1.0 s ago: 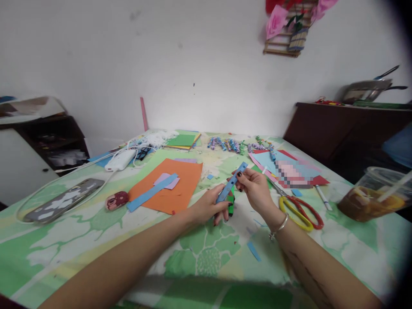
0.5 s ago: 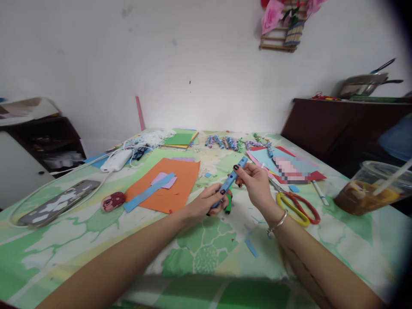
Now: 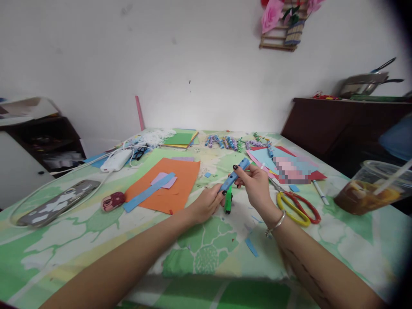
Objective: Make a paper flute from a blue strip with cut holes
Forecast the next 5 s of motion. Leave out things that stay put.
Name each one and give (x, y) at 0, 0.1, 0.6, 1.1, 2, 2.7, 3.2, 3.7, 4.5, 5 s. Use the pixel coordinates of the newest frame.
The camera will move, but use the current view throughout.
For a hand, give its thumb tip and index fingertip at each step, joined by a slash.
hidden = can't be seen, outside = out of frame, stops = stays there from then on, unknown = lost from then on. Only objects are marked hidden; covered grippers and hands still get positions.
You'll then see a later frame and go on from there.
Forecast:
left hand: (225, 192)/(227, 198) (225, 191)/(228, 198) (223, 190)/(225, 197) (227, 201)/(232, 197) (219, 197)/(223, 197) (218, 187)/(219, 180) (223, 193)/(220, 185) (217, 190)/(217, 193) (225, 194)/(226, 193) (224, 189)/(227, 190)

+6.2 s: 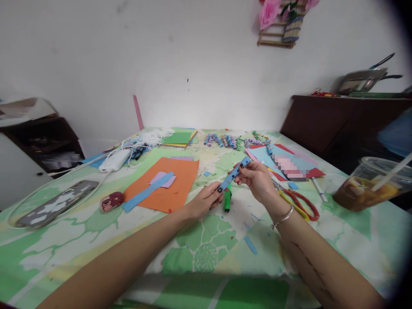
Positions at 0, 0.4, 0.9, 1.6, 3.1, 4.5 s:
blue paper strip with holes: (232, 176) (230, 179) (231, 180) (233, 183) (230, 182) (222, 178)
green and black utility knife: (227, 198) (227, 198) (227, 198) (227, 198) hidden (242, 173)
left hand: (224, 189)/(228, 194) (227, 196)/(227, 199) (228, 198)/(229, 200) (236, 202)/(234, 199) (233, 193)/(230, 201) (224, 196)/(214, 186)
right hand: (237, 168)/(238, 168) (238, 162)/(237, 169) (239, 161)/(239, 161) (240, 161)/(242, 158) (236, 164)/(233, 170) (230, 178)/(232, 177)

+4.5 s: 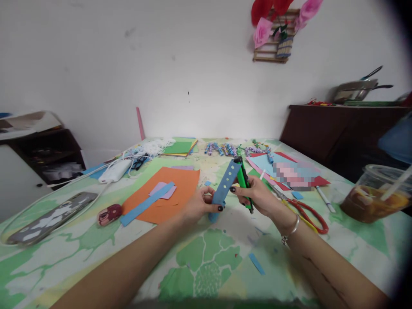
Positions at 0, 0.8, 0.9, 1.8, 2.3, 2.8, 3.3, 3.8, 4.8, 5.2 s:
blue paper strip with holes: (223, 189) (218, 209) (216, 209) (217, 203) (215, 202) (216, 205) (215, 202) (215, 202) (216, 204) (214, 200)
green and black utility knife: (244, 184) (238, 201) (237, 202) (234, 175) (246, 177) (237, 174) (239, 177) stops
left hand: (226, 208)/(216, 197) (221, 210)/(213, 207) (218, 213)/(210, 209) (220, 226)/(216, 212) (230, 227)/(219, 212) (221, 223)/(217, 209) (213, 213)/(216, 208) (216, 212)/(217, 207) (224, 222)/(216, 207) (209, 183)/(207, 188)
right hand: (231, 189)/(234, 187) (227, 201)/(232, 201) (226, 205)/(231, 204) (225, 181)/(230, 185) (223, 188)/(225, 190) (215, 189)/(215, 190) (217, 194)/(213, 194) stops

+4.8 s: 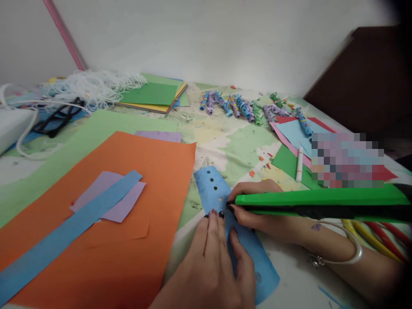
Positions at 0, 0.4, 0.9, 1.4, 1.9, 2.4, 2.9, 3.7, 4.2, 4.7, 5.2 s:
blue paper strip with holes: (232, 227) (237, 237) (232, 218) (231, 218) (231, 219) (222, 225) (221, 225) (212, 241) (211, 238) (216, 234) (225, 244)
green and black utility knife: (322, 203) (320, 193) (314, 189) (318, 190) (317, 189) (307, 190) (315, 194) (313, 197) (315, 198) (329, 219) (310, 192)
left hand: (259, 286)/(235, 240) (223, 191)/(214, 194) (207, 197)/(204, 175) (210, 195)/(205, 189) (208, 198)/(204, 191) (214, 205)/(198, 205) (214, 205)/(198, 205) (214, 226)/(197, 228) (217, 208)/(206, 213) (218, 209)/(209, 214) (221, 231)/(207, 236)
right hand: (235, 208)/(229, 208) (234, 208)/(229, 209) (238, 211)/(233, 212) (238, 211)/(234, 212) (237, 212)/(233, 213) (235, 214)/(228, 215) (234, 214)/(228, 216) (231, 221)/(226, 223) (232, 219)/(229, 222) (232, 216)/(227, 218) (237, 224)/(231, 225)

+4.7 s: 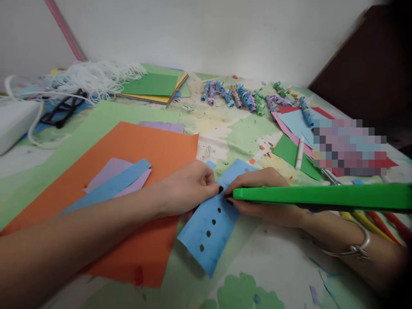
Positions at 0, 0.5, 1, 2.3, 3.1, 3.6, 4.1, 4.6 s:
blue paper strip with holes: (218, 215) (226, 223) (226, 223) (234, 222) (236, 220) stops
green and black utility knife: (323, 197) (307, 174) (313, 175) (313, 178) (318, 183) (319, 180) (320, 181) (322, 183)
left hand: (219, 193)/(211, 197) (222, 212)/(210, 216) (222, 211)/(210, 218) (223, 195)/(208, 203) (208, 183)/(203, 177) (217, 196)/(213, 172) (218, 196)/(213, 171) (218, 196)/(212, 168)
right hand: (232, 199)/(228, 201) (237, 206)/(231, 208) (237, 207)/(231, 208) (237, 204)/(229, 204) (237, 208)/(229, 207) stops

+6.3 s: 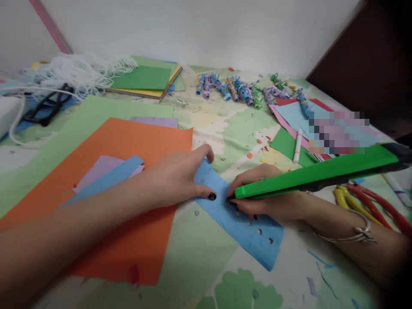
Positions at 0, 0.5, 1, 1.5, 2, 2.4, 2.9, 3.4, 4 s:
blue paper strip with holes: (235, 215) (222, 210) (219, 211) (220, 210) (221, 210) (220, 210) (214, 216) stops
green and black utility knife: (322, 173) (322, 172) (324, 181) (325, 172) (327, 177) (327, 180) (328, 190) (316, 170) (323, 175)
left hand: (215, 192)/(210, 165) (202, 193)/(190, 194) (216, 193)/(199, 190) (217, 193)/(198, 191) (218, 193)/(199, 189) (217, 192)/(199, 190) (213, 199)/(193, 198) (216, 195)/(191, 195) (216, 196)/(191, 195)
right hand: (236, 204)/(228, 203) (233, 201)/(236, 204) (236, 201)/(239, 206) (236, 201)/(242, 205) (235, 202)/(239, 206) stops

